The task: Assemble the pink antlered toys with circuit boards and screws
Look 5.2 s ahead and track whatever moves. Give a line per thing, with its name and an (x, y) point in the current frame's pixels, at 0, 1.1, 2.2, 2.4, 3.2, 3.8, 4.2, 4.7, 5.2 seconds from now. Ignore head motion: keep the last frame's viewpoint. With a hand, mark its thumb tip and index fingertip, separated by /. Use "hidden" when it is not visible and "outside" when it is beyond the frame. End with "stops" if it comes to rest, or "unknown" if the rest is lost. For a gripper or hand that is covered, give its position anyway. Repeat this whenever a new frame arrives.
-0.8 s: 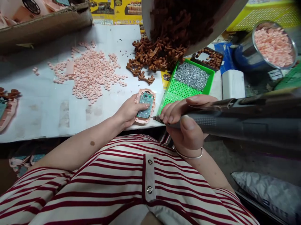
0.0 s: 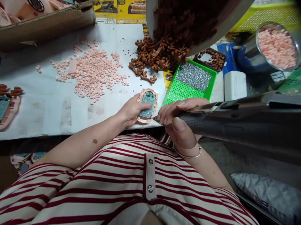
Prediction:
gray electric screwdriver: (230, 122) hidden (243, 110) stops
pink toy shell with fitted circuit board: (147, 106) (110, 110) (105, 118) (103, 120) (102, 123) (109, 122) (55, 110) outside hidden
brown plastic antler: hidden hidden (105, 95) (105, 99) (106, 103) (112, 101) (44, 87) outside hidden
brown plastic antler: hidden hidden hidden hidden (109, 102) (116, 105) (63, 90) outside hidden
pink plastic toy shell: hidden (19, 5) (19, 5) (19, 5) (19, 5) (19, 5) (19, 5) (19, 5) (25, 8)
left hand: (156, 107)/(152, 98) (120, 110)/(122, 99) (117, 119)/(121, 109) (114, 122)/(120, 113) (113, 125)/(119, 118) (119, 123)/(122, 116) (61, 110)/(52, 94) outside (30, 15)/(26, 5)

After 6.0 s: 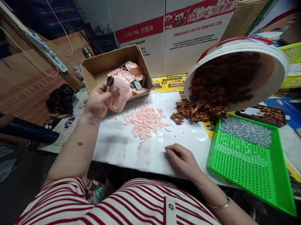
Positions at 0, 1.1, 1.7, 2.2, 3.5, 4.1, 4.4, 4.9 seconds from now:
pink plastic toy shell: (119, 93) (155, 157) (136, 152) (142, 155) (155, 162) (155, 165) (148, 158) (149, 164)
green and brown circuit board: hidden (167, 169) (157, 160) (155, 161) (168, 174) (163, 166) (161, 164) (167, 156)
small round black speaker: (110, 81) hidden (159, 151) (176, 148) (162, 149) (158, 153) (148, 144) (154, 153)
left hand: (118, 88)/(113, 87) (149, 151)/(165, 151) (117, 152)/(147, 138) (132, 169)/(149, 144) (149, 158)/(162, 152) (162, 157)/(165, 157) (152, 143)/(152, 143) (156, 149)/(156, 151)
right hand: (166, 149)/(164, 151) (163, 150)/(161, 144) (159, 160)/(152, 145) (171, 155)/(170, 143) (165, 152)/(161, 148) (160, 155)/(160, 152) (158, 173)/(157, 142) (166, 162)/(162, 152)

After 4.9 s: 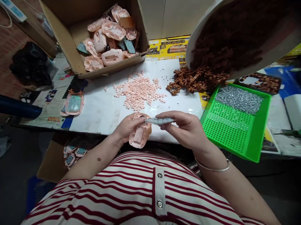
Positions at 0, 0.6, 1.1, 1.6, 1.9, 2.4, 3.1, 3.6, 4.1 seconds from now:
pink plastic toy shell: (140, 131) (145, 133) (145, 132) (146, 134) stops
green and brown circuit board: (159, 121) (157, 107) (163, 109) (161, 113) (157, 116) (160, 114) (161, 114) (156, 119) (154, 114)
left hand: (148, 117)/(147, 120) (145, 120)/(152, 120) (153, 123)/(153, 123) (151, 125)/(152, 123) (151, 125)/(152, 124) (151, 129)/(151, 125) (150, 128)/(152, 123) (150, 127)/(149, 123) (151, 128)/(149, 123)
right hand: (158, 126)/(154, 118) (154, 105)/(160, 115) (162, 109)/(163, 117) (160, 116)/(158, 113) (156, 119)/(153, 118) (159, 118)/(158, 115) (160, 118)/(159, 116) (160, 124)/(155, 120) (154, 118)/(151, 117)

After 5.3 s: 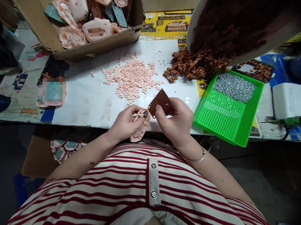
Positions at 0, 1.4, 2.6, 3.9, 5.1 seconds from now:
pink plastic toy shell: (140, 126) (143, 125) (143, 122) (142, 120) (145, 117)
green and brown circuit board: (161, 104) (166, 107) (146, 123) (144, 122) (146, 118)
left hand: (145, 119)/(144, 114) (149, 116)/(147, 112) (146, 113)/(146, 108) (145, 114)/(145, 106) (156, 116)/(152, 107)
right hand: (158, 106)/(161, 109) (163, 110)/(172, 93) (148, 132)/(143, 128) (148, 129)/(142, 125) (145, 125)/(147, 105)

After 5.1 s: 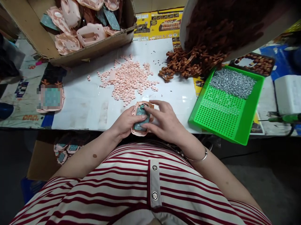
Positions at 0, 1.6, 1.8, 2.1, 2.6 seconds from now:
gray electric screwdriver: (293, 118) (293, 118) hidden hidden outside
pink plastic toy shell: (141, 119) (159, 110) (167, 109) (178, 108) (178, 108)
green and brown circuit board: (142, 119) (159, 111) (167, 109) (178, 109) (178, 109)
small round black speaker: hidden (163, 98) (171, 97) (182, 96) (182, 97)
left hand: (151, 117)/(148, 108) (170, 111)/(165, 102) (178, 109)/(172, 101) (190, 108)/(183, 100) (191, 108)/(182, 101)

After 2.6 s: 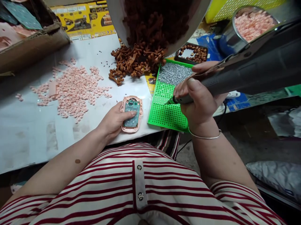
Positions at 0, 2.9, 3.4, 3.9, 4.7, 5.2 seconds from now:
gray electric screwdriver: (240, 75) hidden hidden (189, 91) (250, 85) (247, 76)
pink plastic toy shell: (132, 114) (133, 125) (133, 125) (134, 125) (134, 117) (133, 117)
green and brown circuit board: (132, 116) (134, 126) (133, 126) (134, 126) (134, 119) (133, 119)
small round black speaker: (133, 103) (137, 114) (137, 114) (137, 114) (136, 105) (136, 105)
left hand: (141, 113)/(136, 105) (142, 126)/(141, 117) (142, 126)/(142, 117) (141, 127)/(141, 118) (141, 118)/(140, 108) (141, 118)/(140, 108)

